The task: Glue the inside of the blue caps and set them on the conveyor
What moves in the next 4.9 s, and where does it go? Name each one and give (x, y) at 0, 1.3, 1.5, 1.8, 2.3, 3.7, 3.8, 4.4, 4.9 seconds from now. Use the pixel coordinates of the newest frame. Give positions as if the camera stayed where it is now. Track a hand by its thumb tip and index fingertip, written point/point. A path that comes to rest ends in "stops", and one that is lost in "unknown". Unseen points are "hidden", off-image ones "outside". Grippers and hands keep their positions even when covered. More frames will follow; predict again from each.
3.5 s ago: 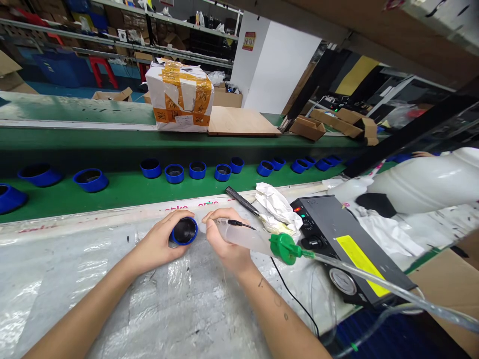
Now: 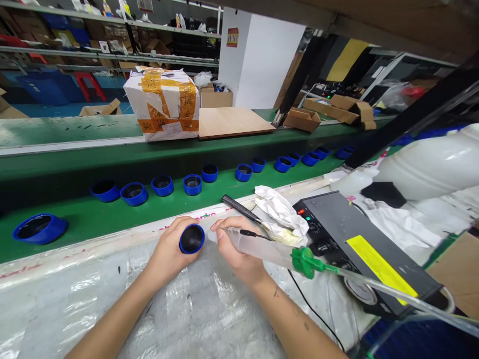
clear glue syringe with green adapter: (262, 248) (254, 251) (251, 252) (250, 252) (249, 256) (254, 252) (255, 251) (260, 246) (271, 248)
blue cap with black interior: (192, 238) (187, 244) (187, 245) (187, 245) (189, 247) (197, 250) (198, 250) (197, 248) (179, 248)
left hand: (198, 242)/(200, 226) (194, 246)/(198, 225) (194, 247)/(198, 225) (196, 246)/(199, 225) (199, 246)/(200, 227) (199, 246)/(200, 226) (198, 245)/(201, 226) (199, 244)/(200, 226) (196, 240)/(189, 219)
right hand: (217, 231)/(216, 230) (209, 243)/(208, 246) (206, 245)/(205, 247) (203, 247)/(203, 248) (199, 246)/(200, 247) (205, 233)/(206, 231) (207, 232)/(208, 230) (216, 227)/(217, 226) (224, 226)/(225, 221)

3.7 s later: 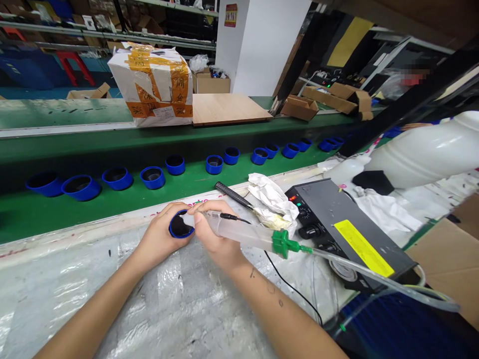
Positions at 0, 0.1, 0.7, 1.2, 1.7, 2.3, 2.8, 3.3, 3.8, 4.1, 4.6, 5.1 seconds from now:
clear glue syringe with green adapter: (243, 232) (243, 231) (250, 227) (260, 228) (263, 224) (267, 234) (241, 235) (236, 231) (235, 233) (231, 239) (228, 243) (225, 246)
blue cap with black interior: (182, 225) (182, 225) (182, 224) (162, 223) outside outside stops
blue cap with black interior: (81, 186) (81, 186) (81, 186) (81, 186) (81, 186) (157, 221) (175, 230) (174, 231) stops
left hand: (190, 230)/(192, 211) (190, 229)/(193, 211) (191, 228)/(192, 211) (188, 224)/(181, 204) (27, 215)/outside (156, 229)/(156, 208) (173, 238)/(178, 214) stops
right hand: (195, 215)/(196, 213) (196, 214)/(197, 212) (207, 209)/(207, 209) (214, 208)/(216, 204) (217, 203)/(220, 199) (216, 213)/(218, 211) (195, 221)/(196, 219) (195, 224)/(194, 224) (192, 230)/(191, 231) (186, 236)/(185, 237) (180, 239)/(180, 241) (172, 243)/(172, 241)

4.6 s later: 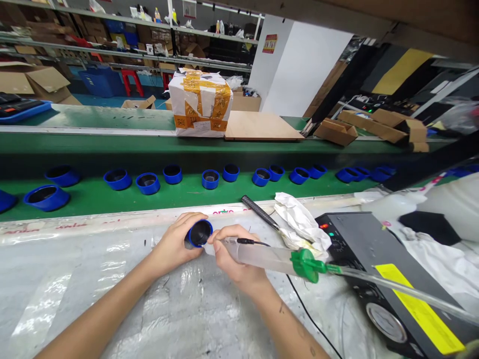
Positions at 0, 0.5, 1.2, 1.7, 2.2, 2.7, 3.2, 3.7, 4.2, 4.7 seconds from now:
clear glue syringe with green adapter: (260, 256) (257, 258) (258, 259) (261, 257) (264, 256) (265, 251) (271, 252) (286, 256) (279, 257) (287, 264)
blue cap with black interior: (199, 233) (198, 235) (197, 234) (199, 235) (199, 235) (202, 233) (203, 234) (126, 189) (27, 202) (27, 202)
blue cap with black interior: (147, 182) (147, 182) (147, 182) (147, 182) (147, 182) (147, 182) (147, 182) (147, 182) (98, 183) (194, 231)
left hand: (201, 242)/(208, 220) (202, 242)/(209, 221) (204, 241)/(209, 220) (204, 242)/(210, 220) (204, 242)/(210, 220) (202, 241)/(209, 219) (200, 241)/(208, 218) (147, 194)/(131, 179) (116, 191)/(113, 190) (193, 239)/(203, 214)
right hand: (214, 242)/(214, 244) (207, 244)/(208, 242) (209, 237)/(209, 234) (212, 232)/(214, 228) (213, 231)/(215, 227) (220, 225)/(222, 223) (227, 227)/(227, 225) (240, 224)/(238, 221) (234, 225)/(233, 224) (235, 231)/(236, 227)

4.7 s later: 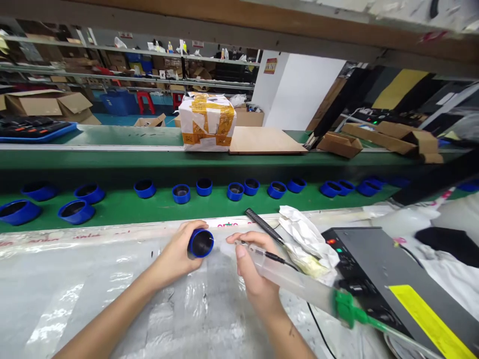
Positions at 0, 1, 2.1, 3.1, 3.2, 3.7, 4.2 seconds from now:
clear glue syringe with green adapter: (290, 279) (268, 268) (265, 269) (260, 272) (259, 272) (257, 273) (260, 267)
left hand: (199, 252)/(208, 227) (201, 255)/(212, 233) stops
right hand: (239, 245)/(240, 241) (229, 242)/(228, 243) (221, 253)/(220, 254) (212, 255)/(212, 253) (212, 254)/(211, 252) (210, 250)/(210, 249) (215, 242)/(216, 241)

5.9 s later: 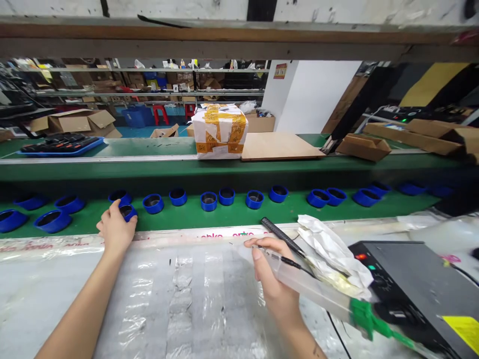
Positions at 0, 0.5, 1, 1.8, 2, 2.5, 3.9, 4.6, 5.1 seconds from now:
clear glue syringe with green adapter: (307, 285) (305, 290) (288, 286) (289, 287) (288, 286) (286, 286) (280, 286) (275, 284) (277, 283)
blue cap with black interior: (127, 212) (123, 225) stops
blue cap with black interior: (153, 203) (183, 230) (216, 257) (217, 257) stops
left hand: (138, 211)/(122, 201) (192, 234)/(189, 233) (221, 265)/(224, 243) (220, 265)/(225, 243) (220, 265)/(225, 243) (220, 264)/(225, 243) (214, 269)/(226, 245) (221, 268)/(225, 243) (223, 268)/(227, 245)
right hand: (255, 248)/(255, 247) (253, 252)/(252, 250) (240, 252)/(242, 249) (241, 254)/(241, 252) (241, 254)/(242, 253) (241, 258)/(242, 258) (231, 266)/(230, 265) (225, 264)/(226, 263) (226, 259)/(226, 256)

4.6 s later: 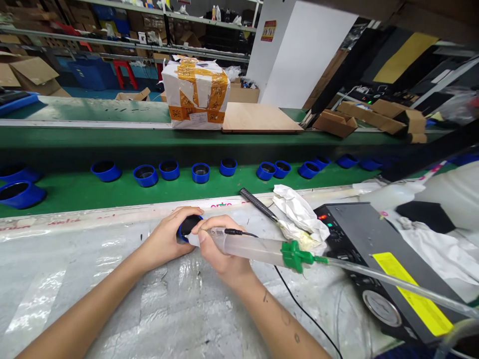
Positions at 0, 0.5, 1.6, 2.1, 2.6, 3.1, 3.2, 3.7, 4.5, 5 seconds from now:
clear glue syringe with green adapter: (249, 246) (251, 246) (261, 242) (279, 245) (267, 241) (272, 247) (270, 247) (260, 248) stops
blue cap with black interior: (190, 229) (191, 230) (190, 230) (167, 214) (100, 201) (20, 187) stops
blue cap with black interior: (146, 176) (146, 176) (146, 176) (146, 176) (146, 176) (163, 208) (181, 220) (186, 230) (190, 228) (190, 228)
left hand: (198, 238)/(202, 214) (200, 238)/(204, 216) (198, 237)/(203, 214) (186, 218)/(182, 199) (102, 186)/(92, 170) (172, 217)/(176, 197) (187, 229)/(194, 208) (190, 238)/(203, 217) stops
right hand: (200, 233)/(200, 232) (201, 229)/(201, 226) (215, 217)/(214, 217) (227, 215)/(231, 207) (224, 214)/(225, 211) (224, 219)/(223, 216) (222, 220)/(224, 217) (211, 222)/(214, 220) (215, 222)/(217, 219) (217, 224)/(217, 224)

